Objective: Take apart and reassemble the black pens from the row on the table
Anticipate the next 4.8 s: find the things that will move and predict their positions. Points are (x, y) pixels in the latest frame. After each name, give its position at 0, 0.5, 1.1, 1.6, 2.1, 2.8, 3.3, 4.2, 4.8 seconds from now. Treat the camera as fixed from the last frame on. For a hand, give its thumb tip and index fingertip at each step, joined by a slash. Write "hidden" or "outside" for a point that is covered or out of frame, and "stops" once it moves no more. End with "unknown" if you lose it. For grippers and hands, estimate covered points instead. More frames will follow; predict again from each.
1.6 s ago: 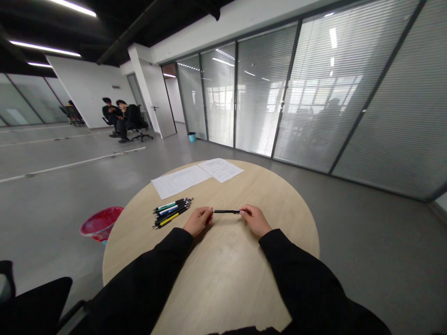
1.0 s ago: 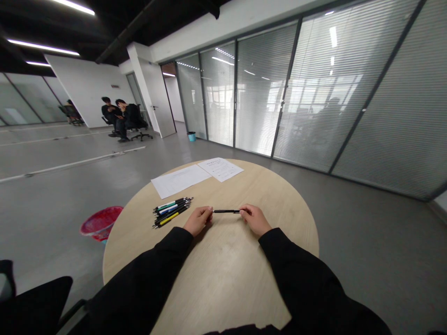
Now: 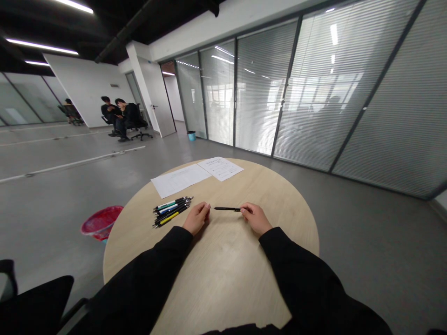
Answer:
black pen barrel: (228, 208) (233, 204) (233, 205) (233, 205) (231, 208) (232, 207) (248, 196) (230, 210) (230, 209)
small metal pen tip: (211, 207) hidden hidden hidden (214, 217) stops
left hand: (212, 204)/(208, 215) (212, 212)/(207, 214) (216, 215)/(213, 216) (214, 219)/(216, 218) (215, 211)/(214, 209) (212, 209)/(211, 213) (204, 203)/(202, 206) (213, 210)/(212, 214) (213, 210)/(212, 214)
right hand: (242, 210)/(240, 212) (245, 206)/(243, 208) (245, 207)/(243, 208) (244, 207)/(242, 209) (243, 209)/(241, 211) (245, 208)/(242, 209) (259, 198)/(257, 200) (240, 210)/(241, 214) (237, 212)/(235, 210)

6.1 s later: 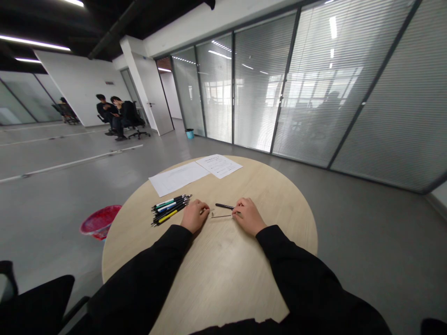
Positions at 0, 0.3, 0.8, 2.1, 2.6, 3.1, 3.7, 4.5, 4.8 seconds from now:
left hand: (209, 209)/(209, 212) (209, 210)/(210, 211) (209, 210)/(209, 211) (203, 211)/(206, 212) (203, 211)/(206, 212) (199, 212)/(203, 213) (214, 222)/(215, 225) stops
right hand: (234, 214)/(233, 216) (233, 217)/(233, 219) (233, 217)/(232, 219) (250, 208)/(245, 207) (250, 208)/(244, 207) (247, 206)/(243, 207) (240, 209)/(239, 209) (243, 207)/(242, 208) (244, 205)/(243, 206)

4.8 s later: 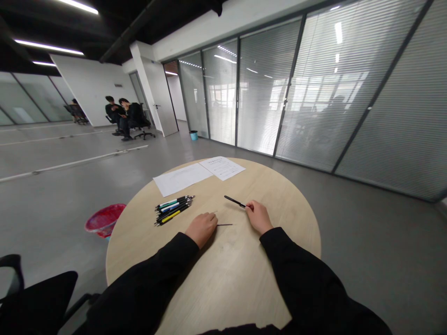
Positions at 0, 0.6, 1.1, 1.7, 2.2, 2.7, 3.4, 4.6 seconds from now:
black pen barrel: (237, 202) (237, 199) (237, 199) (236, 201) (232, 205) (226, 210) stops
thin pen refill: (223, 224) (210, 203) (208, 202) (211, 204) (212, 206) (211, 212) hidden hidden
left hand: (213, 223)/(214, 227) (206, 212)/(207, 213) (203, 209)/(204, 208) (204, 210)/(206, 209) (201, 208)/(204, 208) (211, 213)/(211, 209) (209, 212)/(208, 215) (210, 211)/(209, 210)
right hand: (247, 208)/(246, 209) (247, 206)/(245, 206) (249, 205)/(245, 203) (248, 205)/(244, 204) (247, 207)/(242, 206) (241, 210)/(236, 210) (240, 211)/(236, 211) (238, 214)/(235, 214)

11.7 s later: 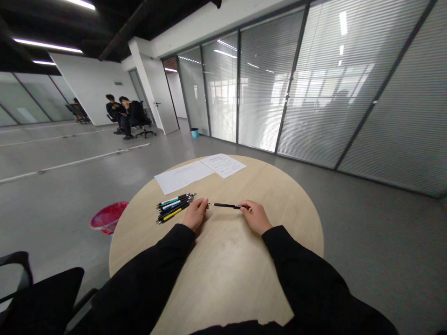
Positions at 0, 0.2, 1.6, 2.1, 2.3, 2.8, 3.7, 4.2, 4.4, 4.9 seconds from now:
small metal pen tip: (210, 204) (210, 204) (213, 207) hidden hidden hidden hidden (214, 205) (216, 203) (219, 196)
left hand: (209, 199)/(207, 210) (210, 199)/(208, 210) (216, 206)/(212, 211) (217, 208)/(214, 210) (217, 207)/(214, 210) (217, 210)/(213, 209) (218, 202)/(214, 208) (212, 208)/(213, 204) (209, 212)/(211, 203) (212, 211)/(209, 203)

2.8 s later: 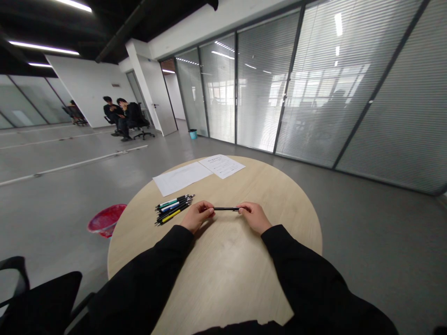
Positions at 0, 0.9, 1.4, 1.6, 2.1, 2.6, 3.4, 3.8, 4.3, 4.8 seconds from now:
black pen barrel: (226, 208) (228, 208) (228, 207) (229, 205) (231, 201) (233, 199) (228, 204) stops
small metal pen tip: hidden hidden (213, 206) (215, 204) (218, 197) (220, 194) (214, 202) (213, 204) stops
left hand: (216, 211)/(212, 210) (217, 203)/(213, 209) (211, 209)/(212, 205) (208, 213)/(210, 204) (211, 212)/(208, 204) (214, 204)/(211, 210) (210, 203)/(207, 204) (213, 205)/(210, 206) stops
right hand: (240, 210)/(236, 210) (241, 209)/(239, 209) (241, 208)/(239, 208) (241, 207)/(240, 207) (243, 205)/(242, 204) (244, 203)/(244, 202) (242, 207)/(241, 206) stops

